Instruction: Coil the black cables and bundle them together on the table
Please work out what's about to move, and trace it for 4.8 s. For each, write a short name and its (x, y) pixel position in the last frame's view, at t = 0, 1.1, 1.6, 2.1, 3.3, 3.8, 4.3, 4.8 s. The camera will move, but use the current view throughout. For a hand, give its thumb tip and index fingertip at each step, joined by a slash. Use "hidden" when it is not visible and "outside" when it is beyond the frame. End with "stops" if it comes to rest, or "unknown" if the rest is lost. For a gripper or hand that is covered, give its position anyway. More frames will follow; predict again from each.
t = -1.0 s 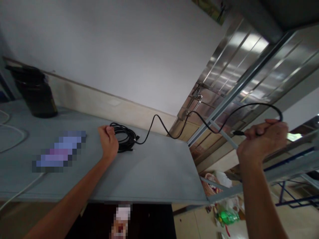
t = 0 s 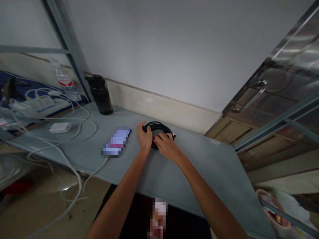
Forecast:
bundle of coiled black cables: (159, 135) (186, 150) (193, 152) stops
left hand: (148, 127)/(146, 122) (176, 145)/(180, 135) (185, 131)/(182, 133) (165, 120)/(166, 126) (162, 120)/(165, 125) stops
right hand: (154, 142)/(154, 142) (190, 144)/(186, 137) (209, 136)/(203, 140) (221, 135)/(217, 147) (218, 135)/(215, 147) stops

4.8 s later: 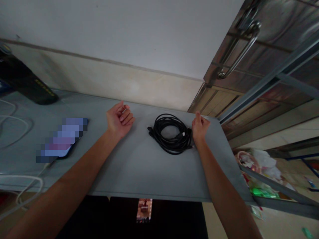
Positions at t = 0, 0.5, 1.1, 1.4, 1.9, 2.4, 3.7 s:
bundle of coiled black cables: (170, 134) (170, 134) (170, 134) (170, 131) (193, 134) (198, 136) (199, 136)
left hand: (124, 102)/(126, 107) (124, 102)/(126, 107) (122, 102)/(124, 107) (122, 100)/(123, 106) (120, 101)/(121, 106) (119, 101)/(119, 105) (121, 102)/(123, 106)
right hand: (199, 110)/(195, 124) (198, 110)/(195, 124) (188, 114)/(189, 127) (151, 152)/(159, 136) (182, 148)/(189, 144) (200, 143)/(206, 139) (202, 141)/(203, 144)

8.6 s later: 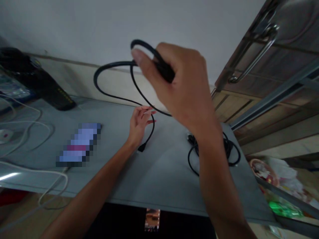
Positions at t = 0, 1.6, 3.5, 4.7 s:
thick black cable: (117, 83) (178, 126) (150, 117) (145, 126)
left hand: (151, 112)/(149, 110) (124, 117)/(129, 107) (129, 114)/(131, 109) (149, 120)/(150, 123)
right hand: (131, 55)/(149, 83) outside/(273, 5) (142, 131)/(148, 136) (140, 136)/(145, 136)

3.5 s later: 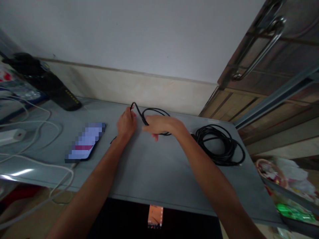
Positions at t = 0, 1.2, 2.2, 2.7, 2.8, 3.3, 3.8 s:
thick black cable: (152, 116) (147, 125) (155, 136) (154, 136) (154, 135) (151, 138) (150, 137)
left hand: (132, 113)/(134, 108) (151, 119)/(152, 122) (153, 120)/(152, 124) (152, 119)/(153, 119) (152, 117)/(152, 117) (150, 121)/(153, 120) (147, 116)/(150, 116)
right hand: (145, 129)/(150, 135) (142, 134)/(147, 134) (157, 126)/(154, 115) (167, 127)/(167, 126) unknown

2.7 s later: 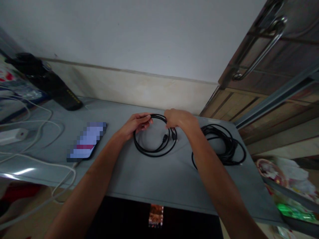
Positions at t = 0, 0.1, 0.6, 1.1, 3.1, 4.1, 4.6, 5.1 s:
thick black cable: hidden hidden hidden hidden hidden (221, 201) (185, 196) (186, 232)
left hand: (153, 118)/(154, 118) (153, 117)/(153, 117) (150, 121)/(153, 120) (148, 115)/(150, 116) (200, 187)/(193, 133) (166, 211)/(187, 218) unknown

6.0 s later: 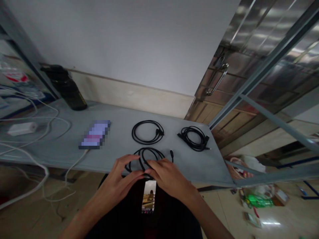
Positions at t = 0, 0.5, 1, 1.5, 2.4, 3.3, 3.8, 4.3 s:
thick black cable: (149, 161) (146, 160) (145, 162) (142, 153) (151, 136) (148, 133) (147, 131) (146, 130)
left hand: (138, 174)/(142, 173) (133, 161)/(138, 161) (149, 157)/(147, 151) (136, 136)/(138, 144) unknown
right hand: (144, 172)/(145, 168) (140, 175)/(146, 166) (145, 155)/(151, 163) (157, 156)/(156, 158) (166, 141)/(161, 142) (197, 148)/(196, 144) (202, 145)/(200, 146) (238, 104)/(232, 114)

